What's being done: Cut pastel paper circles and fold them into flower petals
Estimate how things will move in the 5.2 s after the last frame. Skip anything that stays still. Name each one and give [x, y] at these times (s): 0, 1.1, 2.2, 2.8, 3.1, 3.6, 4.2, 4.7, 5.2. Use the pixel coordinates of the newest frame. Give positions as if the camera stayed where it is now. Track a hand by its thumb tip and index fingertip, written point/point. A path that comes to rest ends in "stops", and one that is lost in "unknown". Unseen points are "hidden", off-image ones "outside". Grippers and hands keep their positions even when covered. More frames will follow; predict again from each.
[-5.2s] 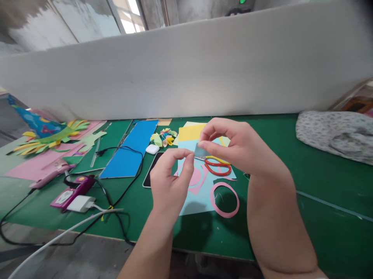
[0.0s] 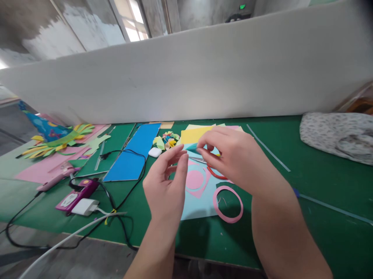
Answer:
light blue folded paper petal: [191, 147] [175, 147] [196, 160] [194, 157] [192, 157] [186, 150] [184, 153] [183, 150] [182, 151]
left hand: [186, 156]/[183, 148] [179, 152]/[171, 142] [190, 161]/[187, 148] [188, 162]/[189, 159] [187, 161]/[188, 160] [170, 152]/[169, 142] [176, 153]/[170, 146] [176, 155]/[173, 145] [170, 154]/[173, 143]
right hand: [201, 146]/[203, 153] [185, 155]/[184, 159] [202, 154]/[202, 160] [198, 152]/[199, 157] [197, 153]/[198, 157] [199, 142]/[196, 148] [193, 144]/[189, 149] stops

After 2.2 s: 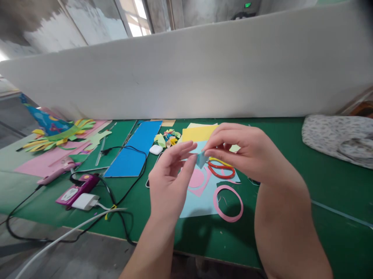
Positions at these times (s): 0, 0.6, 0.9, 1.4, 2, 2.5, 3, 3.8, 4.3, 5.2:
light blue folded paper petal: [200, 157] [198, 155] [197, 155] [191, 147] [189, 150] [188, 147] [187, 148] [188, 144] [193, 146] [188, 141]
left hand: [194, 158]/[191, 145] [192, 159]/[193, 157] [191, 158]/[193, 157] [175, 149]/[174, 139] [180, 150]/[175, 143] [181, 152]/[177, 142] [174, 151]/[177, 140] [165, 156]/[168, 135] [166, 156]/[171, 134] [172, 155]/[175, 141]
right hand: [207, 152]/[207, 158] [203, 150]/[204, 154] [202, 150]/[203, 155] [205, 139]/[201, 146] [198, 141]/[195, 146] [198, 140]/[195, 147] [198, 138]/[195, 146] [199, 138]/[198, 145] [201, 137]/[200, 143] [200, 133]/[197, 139]

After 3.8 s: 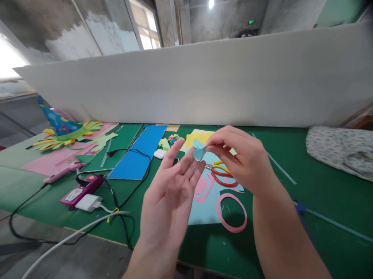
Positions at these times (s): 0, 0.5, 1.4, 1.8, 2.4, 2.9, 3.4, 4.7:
left hand: [177, 161]/[179, 141] [179, 161]/[182, 141] [184, 160]/[187, 147] [180, 162]/[185, 151] [176, 158]/[184, 142] [177, 162]/[187, 146] [178, 163]/[186, 146] [177, 168]/[179, 140]

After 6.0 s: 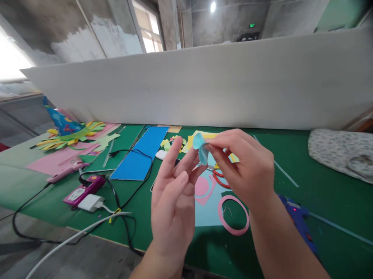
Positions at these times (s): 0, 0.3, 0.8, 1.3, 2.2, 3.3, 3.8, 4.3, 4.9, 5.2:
light blue folded paper petal: [201, 148] [202, 147] [197, 146] [197, 144] [200, 138] [202, 138] [201, 138] [200, 138] [197, 139] [194, 139]
left hand: [181, 169]/[179, 141] [190, 172]/[182, 141] [193, 158]/[187, 139] [194, 159]/[183, 139] [215, 174]/[194, 143] [218, 178]/[198, 145] [213, 177]/[192, 145] [214, 178]/[194, 147] [217, 177]/[196, 144] [216, 177]/[187, 145]
right hand: [212, 145]/[206, 149] [212, 144]/[206, 148] [203, 143]/[202, 147] [205, 141]/[203, 144] [204, 140]/[206, 140] [204, 140]/[209, 140] [204, 141]/[208, 141] [203, 142]/[207, 141] [203, 143]/[202, 144] [203, 143]/[201, 144]

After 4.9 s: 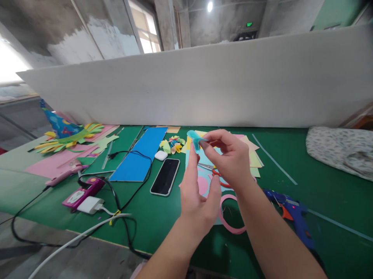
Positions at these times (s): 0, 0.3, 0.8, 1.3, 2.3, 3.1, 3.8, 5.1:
light blue folded paper petal: [195, 139] [192, 139] [190, 143] [192, 143] [187, 158] [188, 161] [188, 165] [195, 181]
left hand: [216, 176]/[195, 144] [215, 177]/[186, 145] [216, 178]/[189, 146] [212, 178]/[188, 144] [191, 159]/[177, 143] [194, 157]/[193, 156] [197, 160]/[194, 158] [207, 171]/[208, 168]
right hand: [202, 143]/[200, 144] [202, 143]/[200, 145] [202, 144]/[195, 148] [200, 145]/[197, 145] [196, 156]/[192, 160] [193, 161]/[187, 157] [194, 159]/[190, 161] [199, 187]/[191, 171]

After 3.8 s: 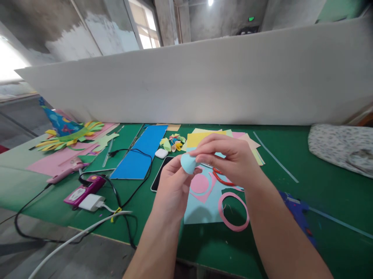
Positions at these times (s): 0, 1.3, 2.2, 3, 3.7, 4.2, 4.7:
light blue folded paper petal: [188, 163] [195, 179] [201, 184] [208, 188] [200, 166] [196, 164] [193, 163]
left hand: [197, 157]/[194, 155] [207, 169]/[208, 166] [212, 182]/[206, 189] [218, 189]/[209, 196] [206, 165]/[201, 169] [204, 163]/[199, 167] [197, 159]/[196, 165]
right hand: [194, 157]/[190, 158] [199, 186]/[190, 168] [206, 171]/[193, 151] [203, 175]/[190, 160] [204, 168]/[198, 159] [200, 167]/[196, 161] [204, 160]/[199, 151]

